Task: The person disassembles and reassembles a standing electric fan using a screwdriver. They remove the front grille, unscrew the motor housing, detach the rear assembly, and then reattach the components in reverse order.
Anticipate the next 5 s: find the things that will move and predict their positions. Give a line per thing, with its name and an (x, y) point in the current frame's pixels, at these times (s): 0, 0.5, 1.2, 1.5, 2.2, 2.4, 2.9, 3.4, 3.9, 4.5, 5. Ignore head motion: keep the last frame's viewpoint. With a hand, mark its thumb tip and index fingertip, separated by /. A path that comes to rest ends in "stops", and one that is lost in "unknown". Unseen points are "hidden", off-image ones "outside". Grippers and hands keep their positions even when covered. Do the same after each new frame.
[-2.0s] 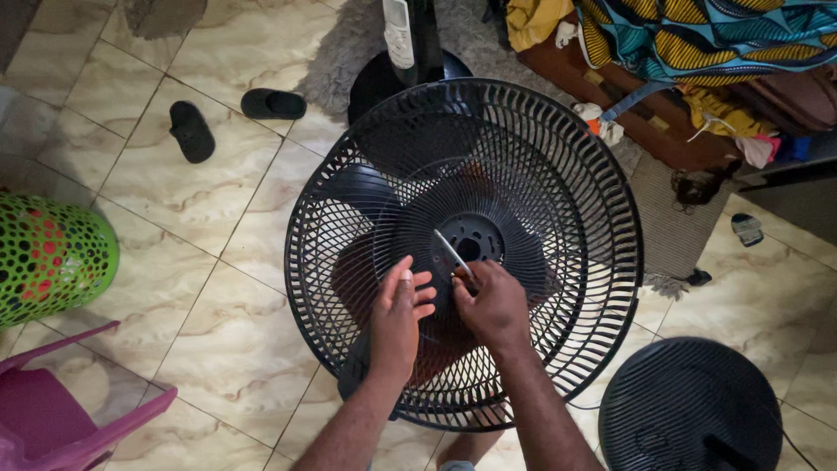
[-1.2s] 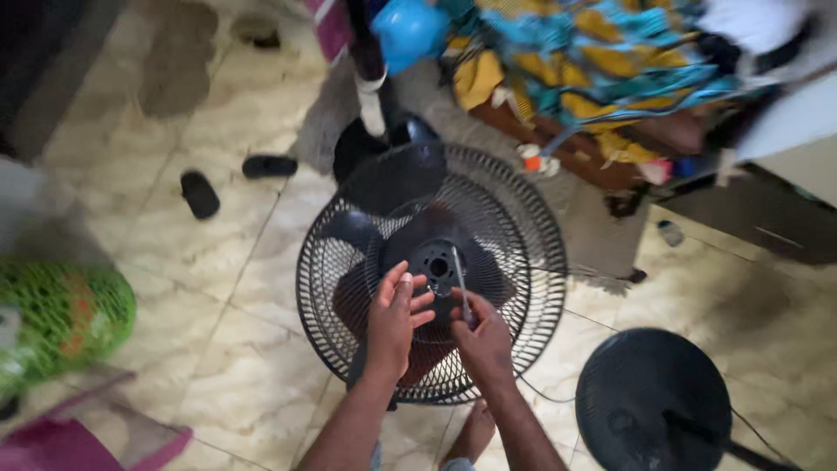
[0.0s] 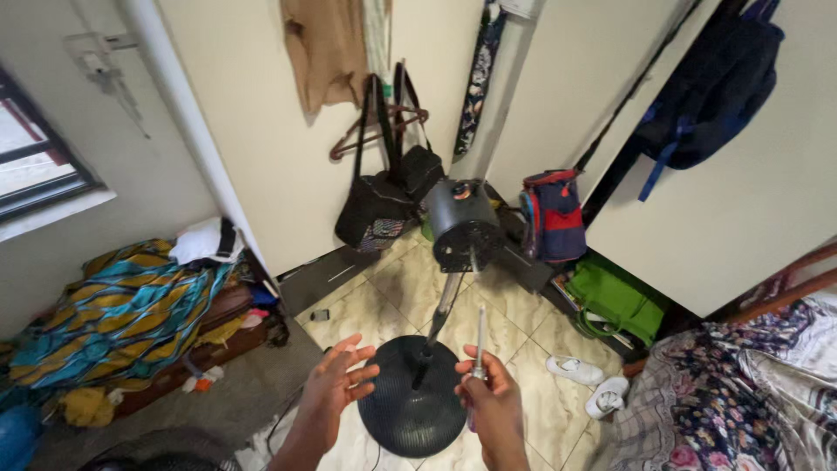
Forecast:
screwdriver with purple handle: (479, 366) (526, 324) (519, 252) (522, 254) (525, 257) (525, 259) (528, 271) (532, 272) (531, 275) (509, 294) (390, 428)
round black perforated motor cover plate: (468, 246) (468, 246) (476, 244) (476, 254) (481, 257) (484, 260) (482, 269) (482, 277) (485, 283) (461, 315) (320, 449)
left hand: (350, 347)/(357, 341) (409, 302)/(416, 294) (448, 252)/(447, 250) (446, 256)/(444, 252) (454, 255)/(452, 248) (460, 261)/(454, 256) (452, 277)/(454, 269) (455, 282)/(453, 272) (458, 291)/(449, 275) (418, 313)/(421, 305) (293, 462)/(301, 437)
right hand: (468, 380)/(469, 353) (514, 313)/(502, 311) (504, 247)/(508, 240) (506, 248)/(507, 242) (508, 252)/(505, 250) (509, 257)/(506, 253) (517, 283)/(513, 274) (515, 276)/(514, 277) (514, 283)/(512, 278) (489, 311)/(486, 303) (383, 451)/(368, 453)

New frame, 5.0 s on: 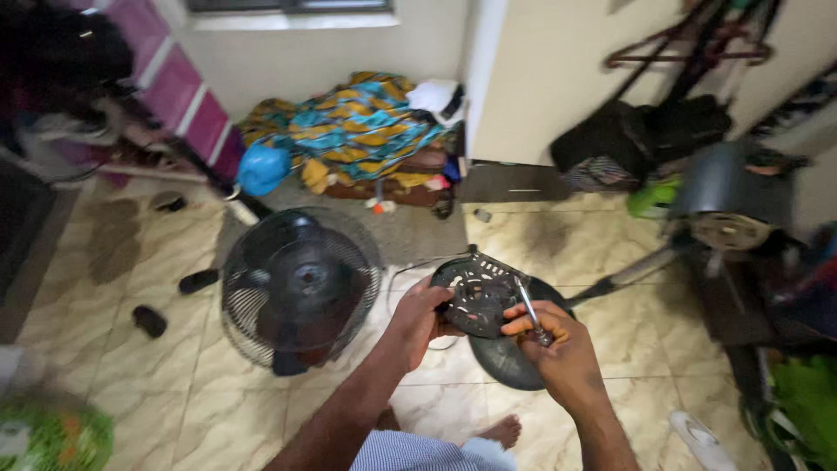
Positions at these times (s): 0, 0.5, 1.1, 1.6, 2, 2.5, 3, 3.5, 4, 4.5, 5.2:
screwdriver with purple handle: (538, 327) (422, 287) (330, 262) (340, 253) (341, 257) (341, 260) (353, 296) (514, 306) (604, 397) (800, 303) (785, 268)
round black perforated motor cover plate: (476, 296) (342, 305) (289, 298) (314, 242) (317, 248) stops
standing fan with dark grey motor housing: (735, 191) (735, 191) (735, 191) (735, 191) (735, 191) (735, 191) (735, 191) (735, 191) (735, 191) (736, 200) (758, 206)
left hand: (448, 290)/(459, 279) (308, 308)/(317, 296) (260, 278)/(265, 275) (236, 259)/(248, 262) (223, 282)/(234, 284) (235, 297)/(243, 300) (269, 273)/(276, 269) (397, 253)/(407, 251) (492, 210)/(493, 214) (688, 233)/(697, 155) (717, 207)/(766, 149)
right hand: (519, 339)/(507, 330) (400, 291)/(402, 283) (312, 270)/(320, 277) (329, 249)/(332, 253) (330, 253)/(333, 258) (333, 260)/(334, 267) (343, 285)/(340, 291) (509, 288)/(496, 294) (608, 378)/(599, 372) (809, 273)/(793, 276) (816, 228)/(766, 240)

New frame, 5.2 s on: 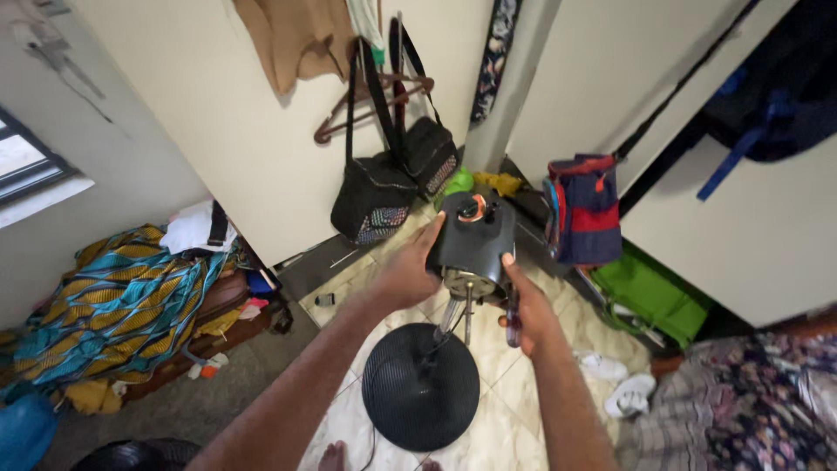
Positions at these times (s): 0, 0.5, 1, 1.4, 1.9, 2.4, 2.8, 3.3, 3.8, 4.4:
screwdriver with purple handle: (511, 298) (493, 283) (474, 312) (517, 288) (489, 283) (491, 290) (519, 276) (448, 305) (302, 444) outside
standing fan with dark grey motor housing: (473, 239) (457, 225) (454, 234) stops
left hand: (436, 279)/(436, 213) (431, 272)/(423, 190) (432, 272)/(422, 217) (420, 261)/(414, 215) (422, 258)/(417, 215) (418, 260)/(406, 218) (413, 272)/(387, 232) (376, 311)/(364, 282) (276, 454)/(293, 429) outside
right hand: (506, 261)/(490, 275) (452, 273)/(484, 259) (473, 293)/(473, 283) (526, 262)/(512, 263) (483, 236)/(470, 255) (481, 237)/(473, 252) (505, 249)/(504, 251) (443, 309)/(429, 295) (298, 451)/(291, 458) outside

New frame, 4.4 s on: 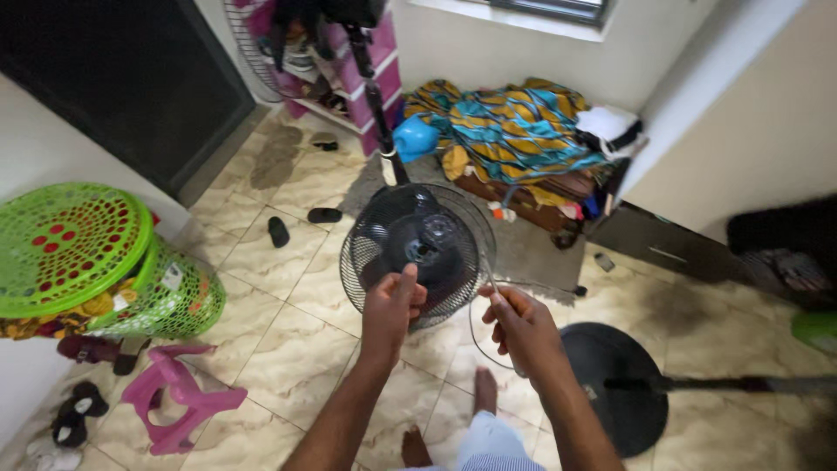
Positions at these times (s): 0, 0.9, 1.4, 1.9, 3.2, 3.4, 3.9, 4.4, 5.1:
screwdriver with purple handle: (500, 311) (476, 234) (467, 230) (461, 227) (588, 318) (653, 361) outside outside outside
round black perforated motor cover plate: (439, 228) (439, 228) (440, 226) (438, 222) (536, 245) (583, 286) (803, 382) outside outside
left hand: (412, 272)/(419, 283) (425, 204)/(422, 200) (433, 197)/(432, 195) (423, 206)/(422, 206) (524, 219)/(533, 220) (578, 264)/(582, 266) (750, 335)/(744, 325) outside outside
right hand: (496, 299)/(482, 295) (470, 237)/(474, 241) (459, 233)/(464, 234) (459, 229)/(462, 230) (610, 305)/(576, 300) (643, 332)/(634, 327) outside outside outside

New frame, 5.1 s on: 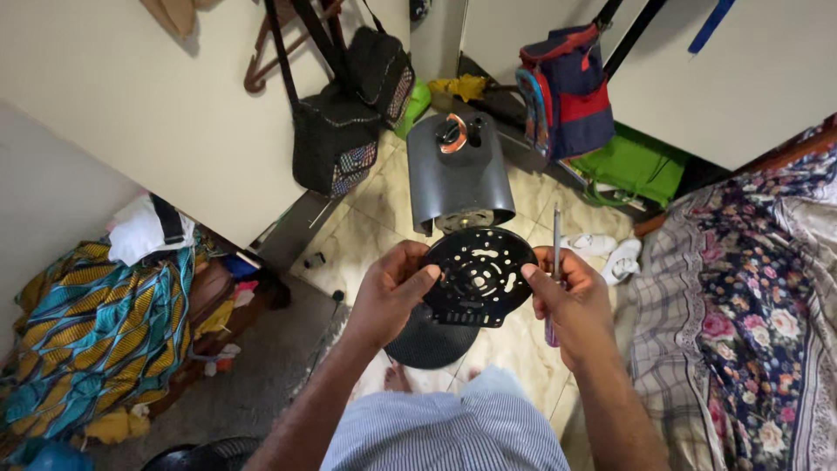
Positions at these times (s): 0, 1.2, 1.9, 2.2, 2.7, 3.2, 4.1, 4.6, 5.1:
screwdriver with purple handle: (556, 275) (545, 251) (544, 248) (543, 251) (530, 252) (539, 245) (568, 208) (530, 192) (533, 202)
round black perforated motor cover plate: (479, 275) (474, 273) (474, 249) (475, 246) (473, 242) (470, 240) (472, 230) (474, 235) (473, 240)
left hand: (434, 274)/(437, 265) (439, 278)/(439, 267) (445, 255)/(441, 240) (455, 248)/(453, 227) (467, 248)/(465, 225) (445, 246)/(443, 224) (444, 242)/(419, 223) (428, 187)/(396, 174) (452, 183)/(407, 169)
right hand: (528, 271)/(529, 260) (519, 259)/(517, 248) (520, 249)/(519, 241) (522, 250)/(519, 245) (510, 248)/(505, 242) (513, 241)/(513, 231) (540, 210)/(542, 197) (512, 172)/(500, 172) (515, 185)/(504, 179)

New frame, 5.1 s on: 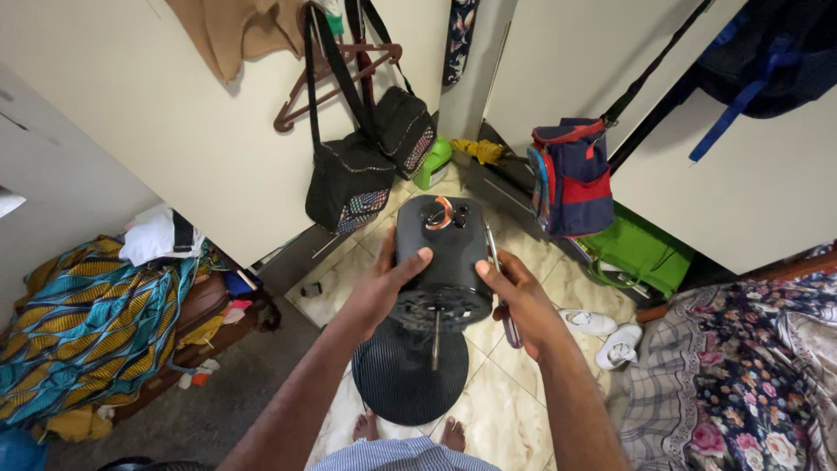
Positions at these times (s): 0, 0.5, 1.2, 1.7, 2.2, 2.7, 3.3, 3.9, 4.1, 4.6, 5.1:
screwdriver with purple handle: (501, 283) (495, 286) (494, 290) (499, 296) (519, 320) (453, 346) outside outside outside outside outside
left hand: (422, 254)/(393, 228) (420, 320)/(379, 231) (426, 306)/(389, 228) (421, 306)/(388, 227) (408, 317)/(376, 236) (363, 328)/(334, 269) outside outside outside outside outside
right hand: (483, 265)/(480, 254) (465, 322)/(483, 253) (467, 307)/(485, 269) (471, 308)/(486, 267) (493, 333)/(514, 284) (434, 369)/(450, 294) outside outside outside outside outside

